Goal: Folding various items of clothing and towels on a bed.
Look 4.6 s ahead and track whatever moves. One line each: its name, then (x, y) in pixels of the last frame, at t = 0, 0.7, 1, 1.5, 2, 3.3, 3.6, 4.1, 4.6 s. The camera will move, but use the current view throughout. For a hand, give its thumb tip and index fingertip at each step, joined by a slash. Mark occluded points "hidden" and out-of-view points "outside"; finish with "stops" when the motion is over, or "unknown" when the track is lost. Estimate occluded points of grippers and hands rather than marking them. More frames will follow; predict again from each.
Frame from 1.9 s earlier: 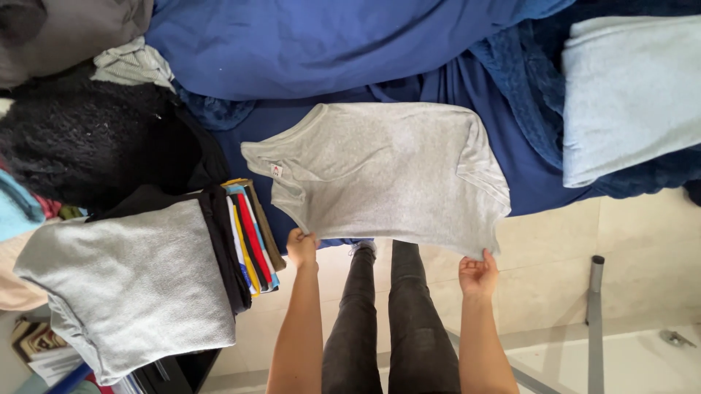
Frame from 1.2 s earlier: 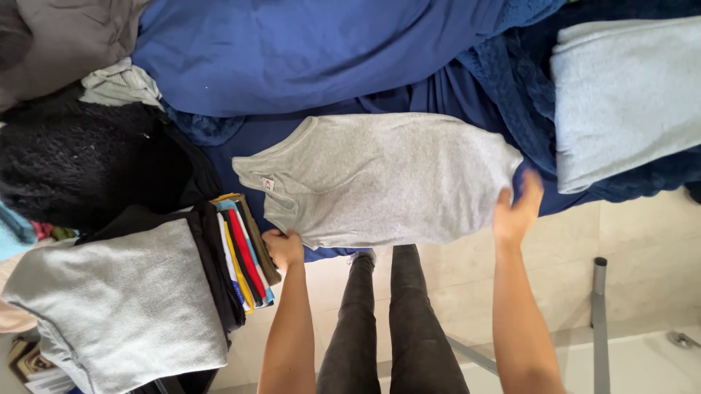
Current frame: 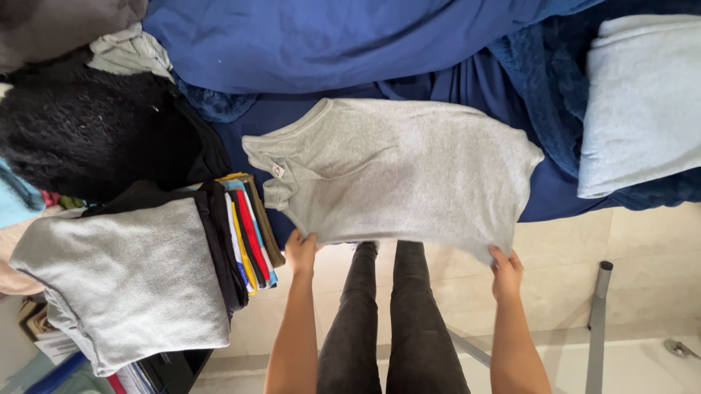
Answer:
light gray tank top: (396, 173) (396, 168) (395, 163) (393, 164) (395, 164) (395, 162) (401, 160) (401, 152) (404, 150)
left hand: (314, 234)/(311, 233) (303, 218)/(296, 215) (305, 189)/(301, 181) (313, 200)/(296, 190) (313, 202)/(306, 199) (303, 195)/(285, 193) (319, 130)/(305, 114) (333, 93)/(334, 86) (343, 100)/(342, 96)
right hand: (490, 249)/(496, 242) (515, 240)/(517, 237) (521, 213)/(522, 209) (491, 210)/(511, 213) (515, 207)/(523, 200) (526, 183)/(538, 174) (521, 149)/(532, 126) (517, 142)/(525, 130) (527, 127)/(537, 113)

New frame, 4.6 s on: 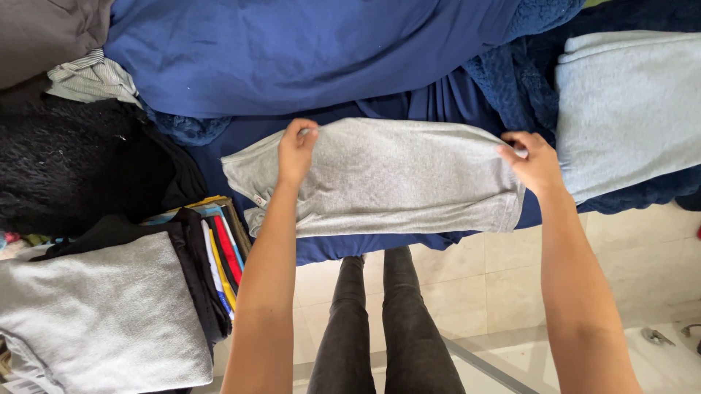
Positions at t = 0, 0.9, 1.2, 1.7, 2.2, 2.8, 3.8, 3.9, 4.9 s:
light gray tank top: (381, 180) (380, 196) (381, 203) (376, 202) (381, 203) (343, 205) (392, 196) (392, 198) (385, 188)
left hand: (316, 132)/(315, 128) (300, 174)/(296, 168) (298, 185)/(291, 178) (297, 200)/(291, 188) (355, 220)/(352, 206) (380, 206)/(368, 189) (321, 220)/(310, 210) (321, 223)/(305, 207) (294, 221)/(282, 219)
right hand: (498, 152)/(507, 138) (506, 163)/(506, 156) (523, 204)/(521, 199) (503, 203)/(516, 198) (504, 198)/(514, 198) (429, 215)/(442, 197) (472, 217)/(497, 174) (469, 215)/(493, 173) (363, 232)/(364, 205)

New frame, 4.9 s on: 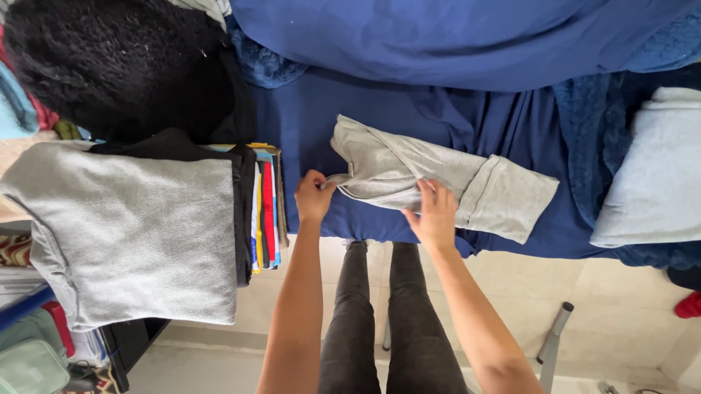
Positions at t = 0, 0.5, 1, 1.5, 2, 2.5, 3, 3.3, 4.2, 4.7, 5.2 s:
light gray tank top: (438, 175) (432, 176) (425, 173) (421, 173) (432, 185) (415, 181) (423, 169) (423, 170) (428, 185) (432, 183) (434, 179)
left hand: (333, 184)/(321, 178) (321, 189)/(307, 178) (322, 194)/(303, 176) (313, 193)/(301, 178) (343, 145)/(338, 133) (333, 97)/(334, 100) (343, 104)/(336, 103) (330, 114)/(328, 105) (329, 147)/(306, 134) (310, 193)/(317, 186) (325, 180)/(316, 177)
right hand: (406, 211)/(418, 184) (389, 217)/(389, 211) (343, 117)/(337, 103) (322, 139)/(311, 115) (524, 219)/(544, 211) (417, 165)/(419, 159) (411, 179)/(413, 176) (414, 184)/(413, 175) (530, 205)/(545, 206) (534, 204)/(538, 213) (523, 212)/(538, 192)

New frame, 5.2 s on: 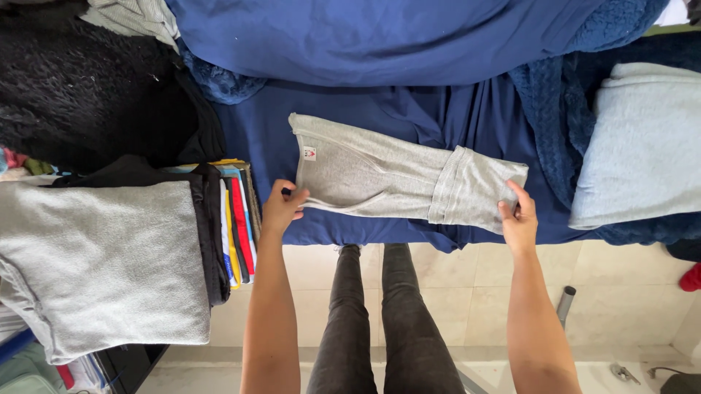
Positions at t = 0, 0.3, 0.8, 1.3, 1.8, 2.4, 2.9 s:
light gray tank top: (407, 180) (404, 178) (399, 165) (403, 172) (379, 166) (359, 163) (363, 158)
left hand: (300, 192)/(292, 190) (300, 207)/(300, 192) (289, 193)/(286, 189) (291, 193)/(280, 189) (406, 209)/(397, 180) (320, 166)/(313, 148) (328, 169)/(313, 151)
right hand: (498, 203)/(511, 182) (467, 203)/(466, 189) (392, 178)/(395, 174) (491, 183)/(518, 180) (425, 207)/(448, 178) (393, 204)/(409, 172) (392, 177)/(410, 166)

